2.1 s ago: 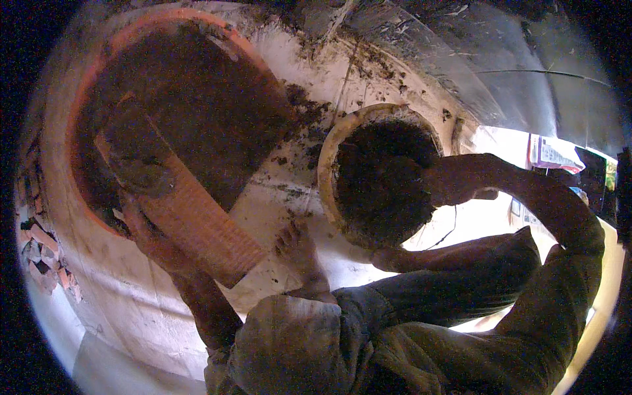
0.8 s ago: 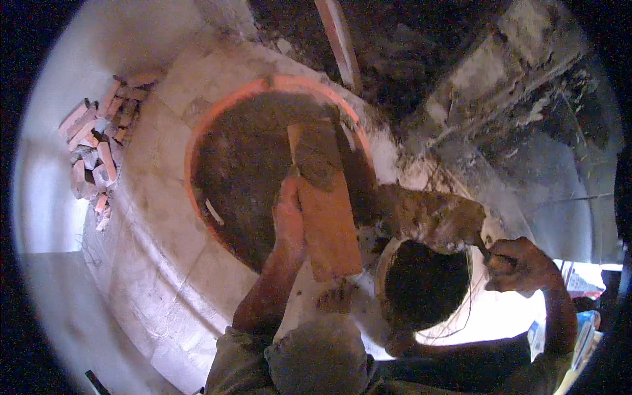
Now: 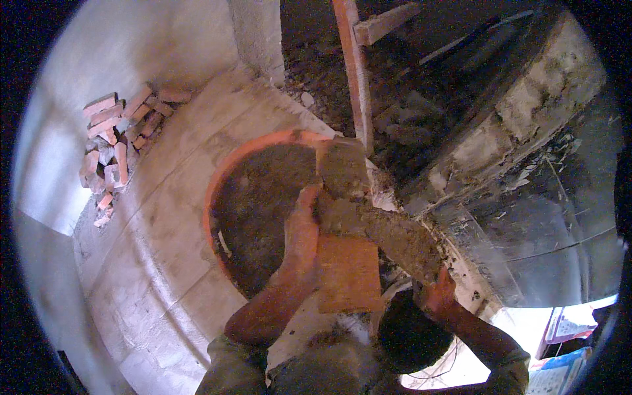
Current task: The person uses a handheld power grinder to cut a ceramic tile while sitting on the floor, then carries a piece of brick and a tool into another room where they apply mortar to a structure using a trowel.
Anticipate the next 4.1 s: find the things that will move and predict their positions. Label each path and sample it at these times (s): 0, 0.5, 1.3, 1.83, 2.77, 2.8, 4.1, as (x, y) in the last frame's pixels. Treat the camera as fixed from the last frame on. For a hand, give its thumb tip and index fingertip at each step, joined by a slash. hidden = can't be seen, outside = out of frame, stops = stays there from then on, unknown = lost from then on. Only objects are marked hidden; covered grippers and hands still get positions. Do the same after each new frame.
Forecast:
long rectangular ceramic tile with mortar: (346, 223) (332, 222) (333, 224) (331, 219) (345, 242) (340, 247) (308, 245)
mason's trowel with wooden handle: (409, 247) (416, 236) (418, 225) (403, 249) (407, 242) (400, 241) (426, 326)
left hand: (316, 184)/(332, 182) (300, 183)/(318, 188) (301, 186)/(321, 190) (305, 185)/(317, 194) (316, 201)/(329, 209) (310, 203)/(324, 209) (285, 227)/(279, 208)
right hand: (416, 288)/(429, 265) (443, 267)/(445, 253) (444, 262)/(445, 247) (432, 279)/(434, 266) (438, 264)/(440, 250) (434, 265)/(436, 252) (446, 353)/(444, 347)

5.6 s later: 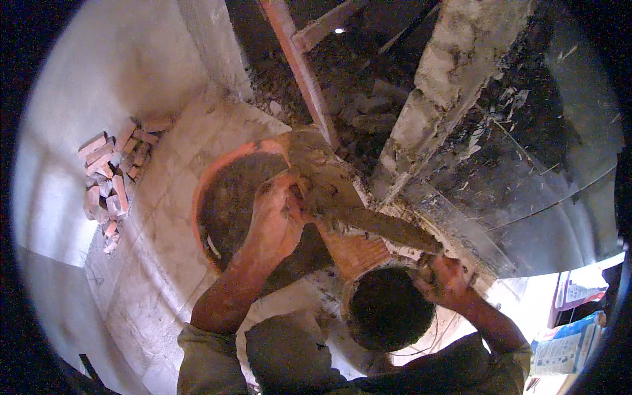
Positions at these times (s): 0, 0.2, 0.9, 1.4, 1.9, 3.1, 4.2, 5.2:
long rectangular ceramic tile with mortar: (331, 197) (346, 200) (351, 205) (342, 193) (386, 189) (386, 239) (295, 222) (296, 229)
mason's trowel with wooden handle: (400, 233) (396, 241) (427, 250) (464, 222) (491, 185) (504, 184) (436, 287) (406, 303)
left hand: (303, 185)/(307, 180) (316, 185)/(323, 179) (308, 176)/(320, 175) (296, 172)/(309, 162) (328, 172)/(343, 167) (302, 222)/(348, 211) (249, 234)/(284, 220) (257, 237)/(293, 224)
right hand: (413, 278)/(419, 263) (411, 275)/(412, 263) (440, 278)/(444, 264) (431, 271)/(446, 264) (434, 250)/(441, 235) (463, 246)/(467, 227) (459, 319)/(469, 310) (421, 326)/(423, 318)

